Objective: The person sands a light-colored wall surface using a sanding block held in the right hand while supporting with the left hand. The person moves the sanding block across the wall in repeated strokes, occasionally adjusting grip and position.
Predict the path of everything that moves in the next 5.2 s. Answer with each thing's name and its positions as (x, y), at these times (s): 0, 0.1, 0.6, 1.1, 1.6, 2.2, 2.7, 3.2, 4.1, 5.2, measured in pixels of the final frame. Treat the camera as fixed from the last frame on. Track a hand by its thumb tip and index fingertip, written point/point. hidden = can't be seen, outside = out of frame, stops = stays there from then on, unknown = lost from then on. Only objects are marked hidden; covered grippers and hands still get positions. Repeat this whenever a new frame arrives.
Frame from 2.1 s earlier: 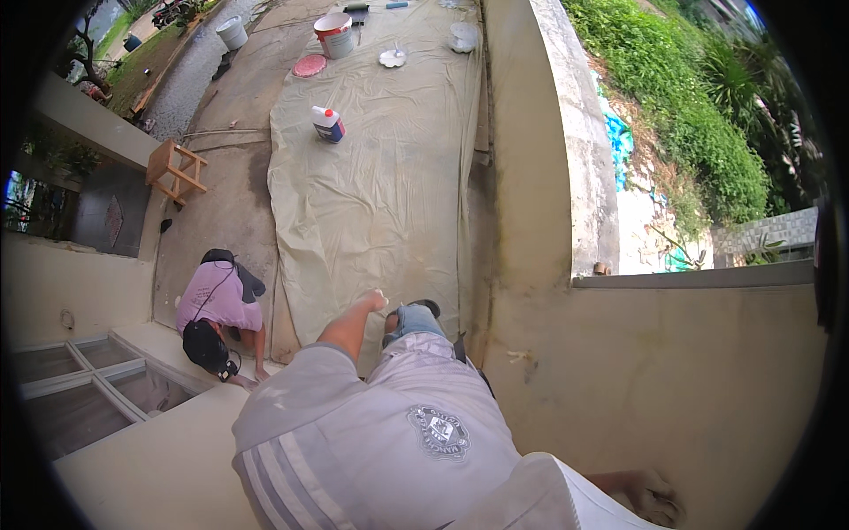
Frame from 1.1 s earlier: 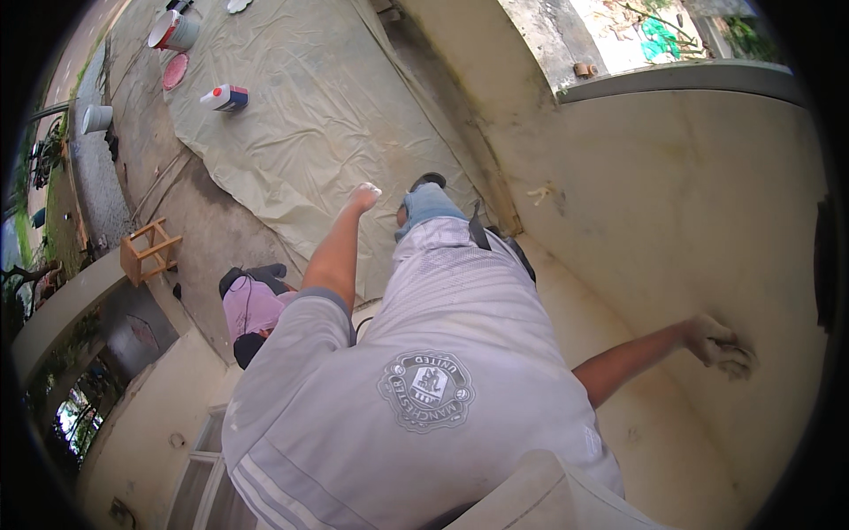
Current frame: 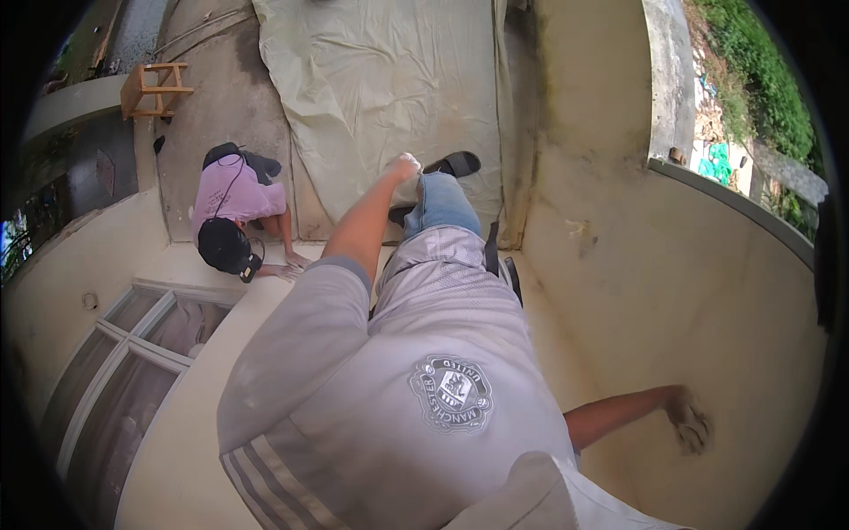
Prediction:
reddish sandpaper sheet: (695, 432) (692, 433) (645, 413) (479, 243) (484, 211) (524, 294) (636, 451) (707, 524) hidden outside
left hand: (424, 160)/(420, 159) (411, 169)/(407, 169) (337, 161)/(335, 158) (424, 138)/(429, 134) (438, 150)/(441, 154) (497, 196)/(510, 194) (703, 477)/(704, 503) unknown
right hand: (704, 415)/(703, 436) (705, 412)/(704, 433) (641, 407)/(647, 406) (483, 252)/(489, 244) (490, 218)/(498, 214) (518, 295)/(504, 287) (631, 447)/(647, 450) (720, 504)/(716, 527) unknown

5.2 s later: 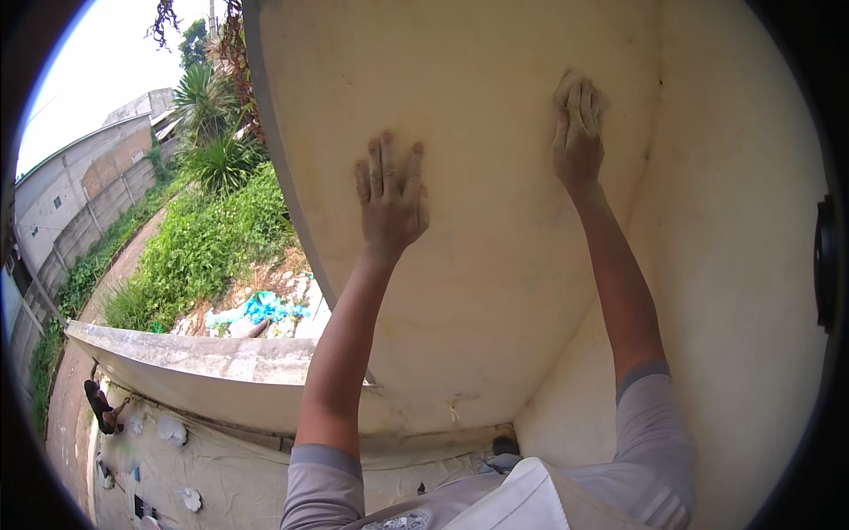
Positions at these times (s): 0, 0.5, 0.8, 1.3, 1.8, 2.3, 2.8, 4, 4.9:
reddish sandpaper sheet: (580, 99) (574, 76) (535, 186) (533, 198) (566, 205) (575, 166) (594, 124) (542, 372) (453, 409)
left hand: (419, 187)/(414, 147) (408, 193)/(405, 156) (401, 198)/(397, 158) (442, 176)/(440, 131) (468, 176)/(475, 134) (437, 206)/(447, 169) (435, 206)/(443, 168) (436, 275)/(419, 244) (364, 420)/(357, 426)
right hand: (562, 111)/(571, 82) (553, 89)/(562, 60) (533, 199)/(533, 170) (524, 218)/(522, 188) (553, 220)/(558, 193) (563, 183)/(569, 155) (575, 140)/(588, 115) (541, 380)/(537, 365) (457, 405)/(450, 413)

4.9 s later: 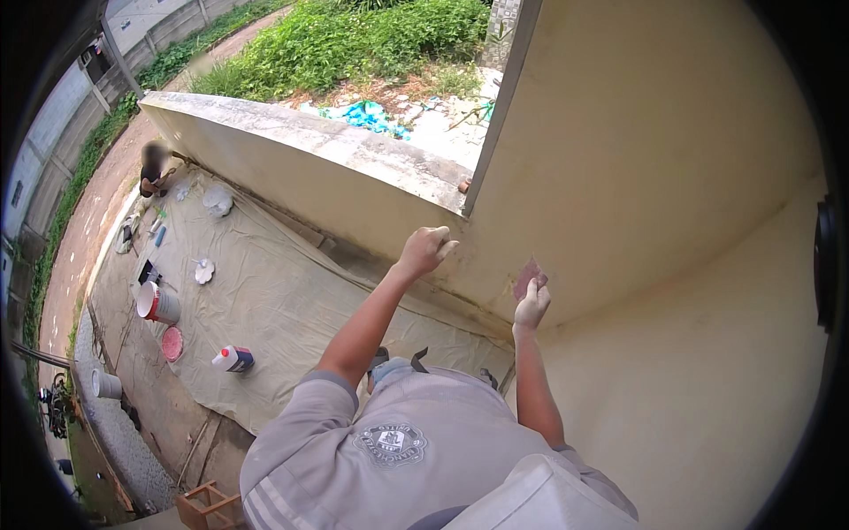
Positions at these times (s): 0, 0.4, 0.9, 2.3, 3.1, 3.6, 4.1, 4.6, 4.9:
reddish sandpaper sheet: (529, 280) (469, 277) (478, 261) (667, 91) (649, 84) (676, 82) (663, 133) (747, 119) (702, 75)
left hand: (452, 243)/(442, 245) (379, 249)/(381, 251) (392, 232)/(395, 232) (603, 62)/(621, 33) unknown
right hand: (534, 279)/(525, 282) (476, 276)/(471, 271) (480, 259)/(477, 255) (650, 95)/(672, 79) (636, 91)/(655, 75) (668, 88)/(686, 70) (654, 140)/(673, 123) (733, 123)/(747, 108) (690, 86)/(695, 61)

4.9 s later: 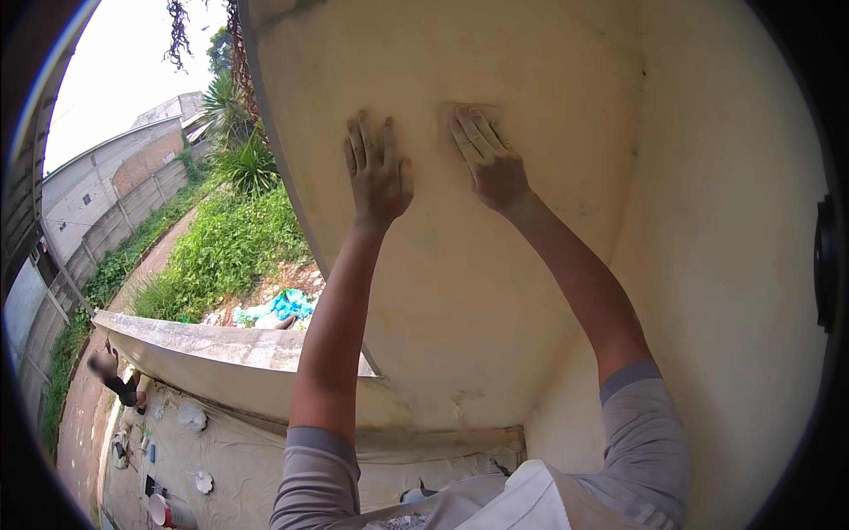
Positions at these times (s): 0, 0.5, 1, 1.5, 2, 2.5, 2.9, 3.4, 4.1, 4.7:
reddish sandpaper sheet: (470, 130) (511, 138) (522, 109) (528, 79) (422, 69) (349, 98) (321, 81) (328, 127) (361, 169) (348, 172)
left hand: (403, 160)/(385, 119) (397, 162)/(381, 122) (400, 161)/(387, 122) (391, 177)/(384, 139) (379, 179)/(359, 145) (374, 254)/(364, 220) (364, 274)/(364, 239) (362, 289)/(362, 255) (364, 322)/(367, 299) (293, 273)/(295, 270)
right hand: (465, 151)/(455, 123) (509, 155)/(502, 124) (516, 132)/(511, 101) (515, 100)/(522, 72) (414, 93)/(412, 62) (345, 120)/(334, 93) (324, 106)/(303, 86) (339, 146)/(310, 127) (370, 181)/(340, 170) (358, 207)/(336, 190)

